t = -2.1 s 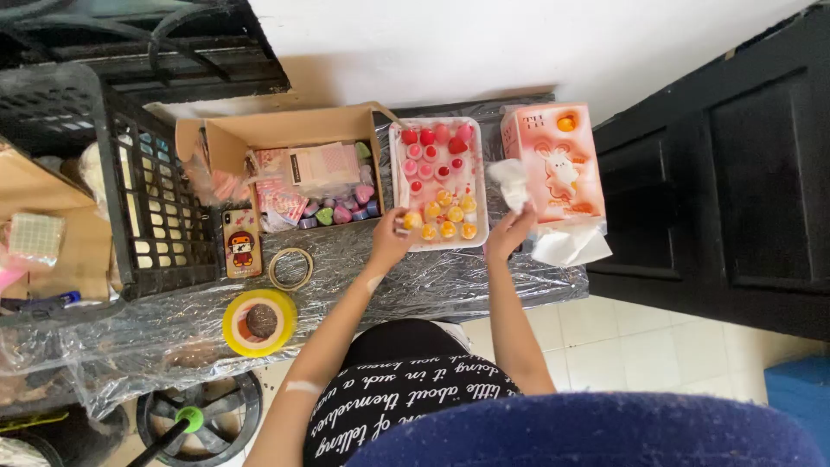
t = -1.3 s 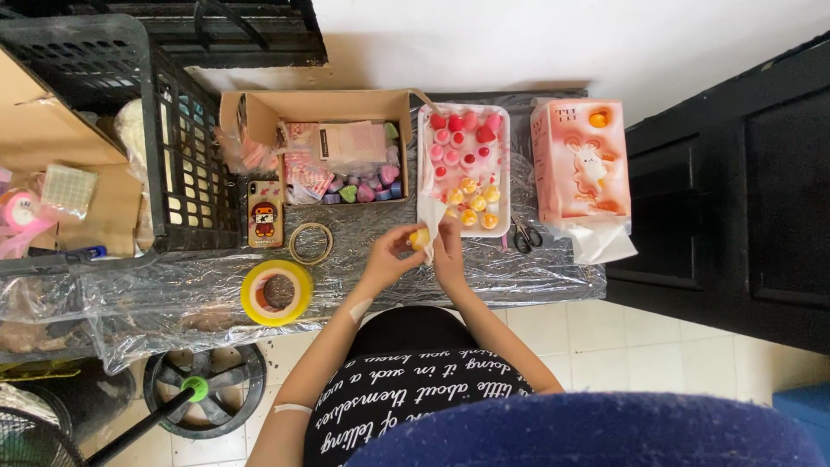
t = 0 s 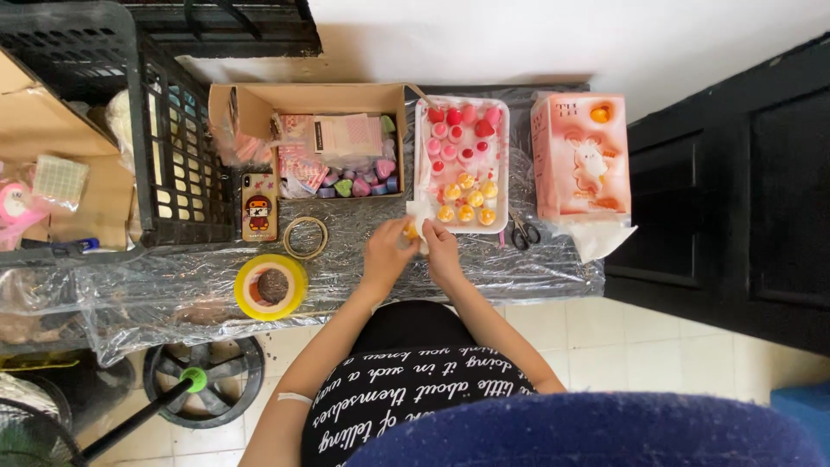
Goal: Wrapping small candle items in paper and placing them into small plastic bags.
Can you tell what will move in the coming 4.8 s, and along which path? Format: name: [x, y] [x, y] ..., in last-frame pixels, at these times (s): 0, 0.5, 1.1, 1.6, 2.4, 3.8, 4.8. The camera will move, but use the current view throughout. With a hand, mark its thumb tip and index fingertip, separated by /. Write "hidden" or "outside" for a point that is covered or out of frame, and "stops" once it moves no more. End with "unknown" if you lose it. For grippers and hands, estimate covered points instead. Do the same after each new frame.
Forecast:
white tissue sheet: [421, 218] [424, 225] [492, 240] [478, 246] [444, 238] [439, 245] [443, 247]
small yellow candle: [411, 230] [417, 229] [435, 202] [436, 193] stops
left hand: [415, 239]/[409, 216] [420, 239]/[416, 217] [427, 216]/[430, 189] [441, 225]/[443, 203] [440, 236]/[434, 214] [432, 243]/[423, 222] [437, 245]/[430, 214]
right hand: [427, 223]/[417, 220] [431, 220]/[421, 221] [507, 228]/[500, 228] [496, 230]/[489, 227] [458, 226]/[442, 221] [449, 222]/[427, 219] [449, 222]/[428, 217]

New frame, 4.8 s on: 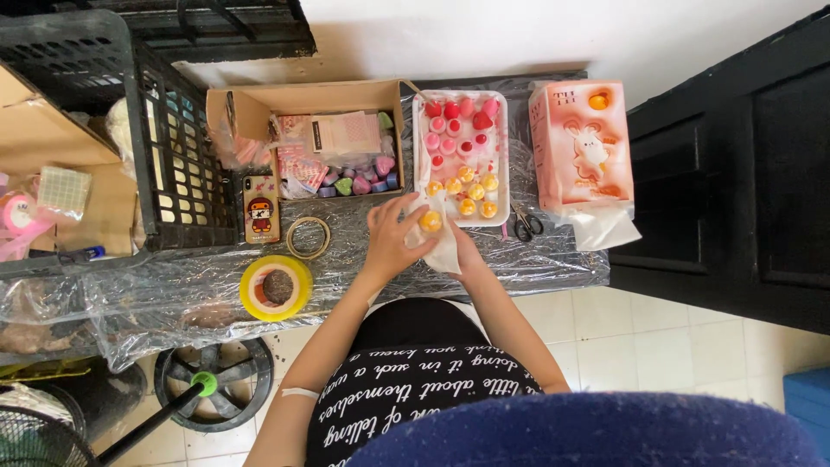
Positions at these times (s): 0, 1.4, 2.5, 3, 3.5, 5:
white tissue sheet: [441, 243] [480, 238] [440, 252] [439, 228] [429, 224] [469, 251]
small yellow candle: [467, 206] [467, 206] [425, 223] [413, 224] [414, 219] [451, 209]
left hand: [433, 241]/[426, 210] [434, 223]/[417, 205] [420, 241]/[420, 210] [418, 237]/[411, 210] [418, 234]/[409, 208] [453, 219]/[449, 198]
right hand: [447, 217]/[426, 212] [476, 242]/[490, 222] [419, 235]/[432, 217] [448, 213]/[429, 205] [431, 222]/[420, 216] [470, 250]/[465, 245]

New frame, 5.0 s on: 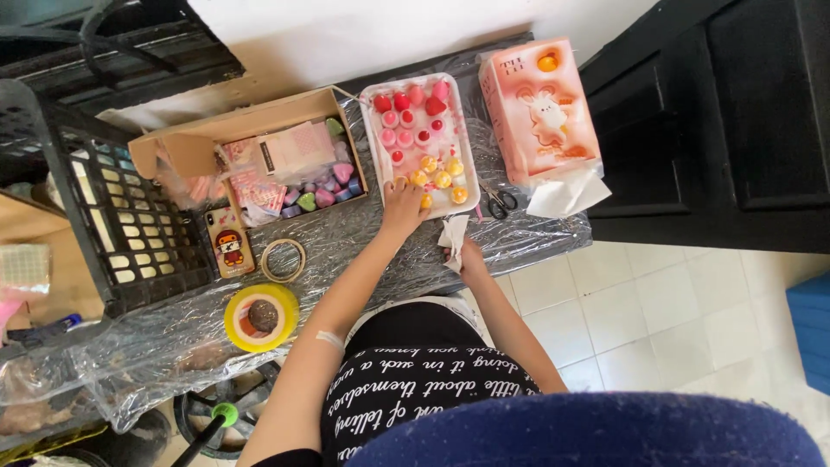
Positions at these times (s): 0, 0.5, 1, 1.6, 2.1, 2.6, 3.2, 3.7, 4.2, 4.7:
white tissue sheet: [453, 239] [457, 235] [446, 223] [420, 202] [408, 234] [414, 238] [457, 220] [482, 228] [485, 228] [464, 211]
small yellow candle: [419, 178] [419, 178] [422, 183] [403, 207] [407, 215] [407, 217] [428, 202] [426, 166] hidden hidden
small yellow candle: [428, 163] [428, 163] [428, 163] [428, 163] [428, 163] [428, 163] [428, 163] [428, 163] [448, 162] [449, 182]
left hand: [429, 212]/[420, 191] [425, 190]/[426, 153] [426, 196]/[408, 152] [405, 225]/[381, 183] [406, 231]/[384, 188] [408, 230]/[390, 196] [431, 216]/[425, 186] [425, 171]/[429, 143] [455, 165]/[455, 134] [460, 192]/[444, 148]
right hand: [454, 238]/[448, 233] [459, 234]/[452, 232] [457, 214]/[454, 213] [418, 208]/[407, 201] [422, 204]/[403, 203] [422, 208]/[407, 206] [454, 202]/[455, 198] [490, 200]/[483, 211] [490, 200]/[480, 209] [479, 188]/[459, 183]

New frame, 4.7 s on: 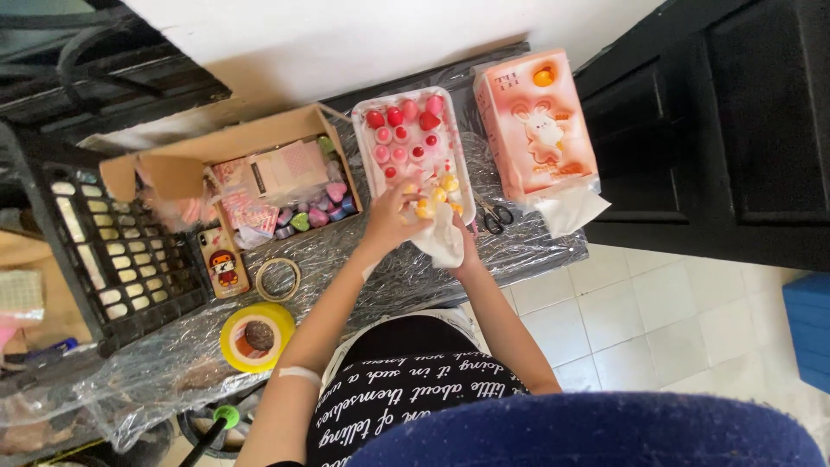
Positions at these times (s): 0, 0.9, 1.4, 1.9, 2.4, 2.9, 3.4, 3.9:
white tissue sheet: [441, 236] [395, 269] [399, 266] [403, 263] [467, 232] [467, 218] [453, 231] [436, 252]
small yellow candle: [424, 208] [381, 242] [382, 242] [391, 241] [418, 188] [420, 183] stops
small yellow candle: [445, 210] [445, 210] [445, 210] [445, 210] [445, 210] [462, 209] [439, 218] [387, 232]
left hand: [430, 223]/[413, 179] [382, 263]/[363, 217] [381, 263]/[368, 224] [391, 259]/[385, 228] [417, 197]/[416, 151] [432, 178]/[443, 152] [436, 239]/[438, 199] [389, 254]/[364, 218]
right hand: [454, 213]/[434, 207] [394, 229]/[379, 226] [394, 232]/[382, 238] [401, 228]/[384, 232] [461, 222]/[473, 218] [455, 215]/[475, 204] [438, 234]/[448, 212] [431, 219]/[432, 214]

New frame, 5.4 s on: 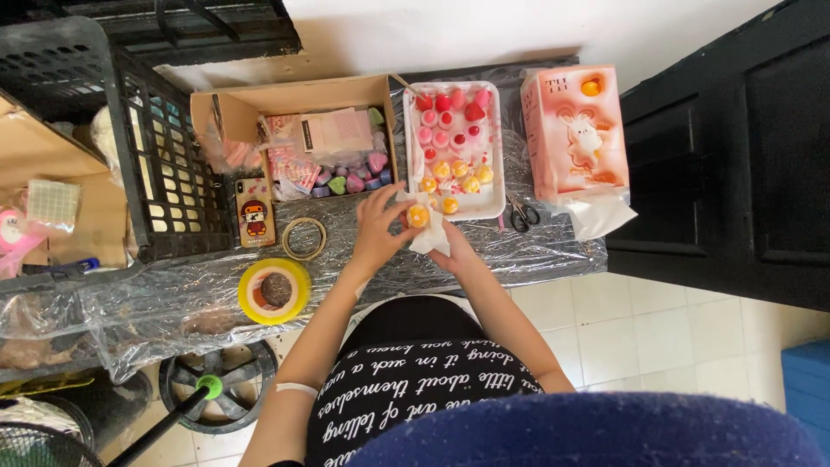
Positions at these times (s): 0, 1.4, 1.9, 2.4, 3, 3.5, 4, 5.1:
white tissue sheet: [431, 232] [438, 237] [486, 229] [515, 228] [507, 228] [504, 226] [496, 227] [491, 239]
small yellow candle: [418, 217] [426, 219] [455, 208] [480, 200] [459, 181] [492, 201] [488, 199] [495, 210]
left hand: [421, 231]/[413, 204] [423, 235]/[425, 208] [457, 222]/[452, 197] [476, 213]/[476, 190] [466, 194]/[450, 174] [493, 211]/[491, 189] [470, 209]/[473, 187] [498, 224]/[493, 201]
right hand: [434, 210]/[411, 207] [439, 211]/[421, 211] [497, 207]/[484, 211] [526, 209]/[511, 214] [507, 207]/[505, 201] [508, 216]/[504, 208] [501, 220]/[500, 198] [494, 201]/[472, 204]

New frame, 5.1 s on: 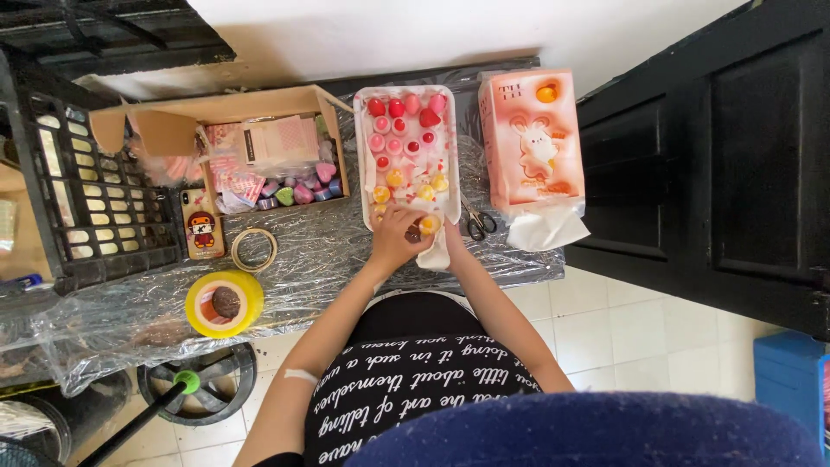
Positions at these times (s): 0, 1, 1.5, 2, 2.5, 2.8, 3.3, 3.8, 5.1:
white tissue sheet: [436, 249] [434, 236] [436, 230] [441, 237] [441, 239] [446, 237] [450, 227] [455, 242] [439, 232]
small yellow candle: [428, 224] [412, 220] [416, 218] [418, 215] [421, 219] [424, 224] [396, 200] hidden [432, 214]
left hand: [431, 239]/[425, 216] [420, 232]/[407, 210] [420, 233]/[408, 198] [427, 231]/[411, 192] [427, 231]/[413, 196] [426, 241]/[423, 207] [400, 210]/[390, 177] [412, 183]/[418, 166] [433, 226]/[430, 204]
right hand: [438, 210]/[417, 213] [428, 209]/[417, 210] [437, 207]/[413, 210] [440, 202]/[414, 201] [438, 203]/[409, 206] [441, 202]/[417, 203] [441, 214]/[446, 213] [459, 228]/[456, 211] [449, 209]/[438, 205]

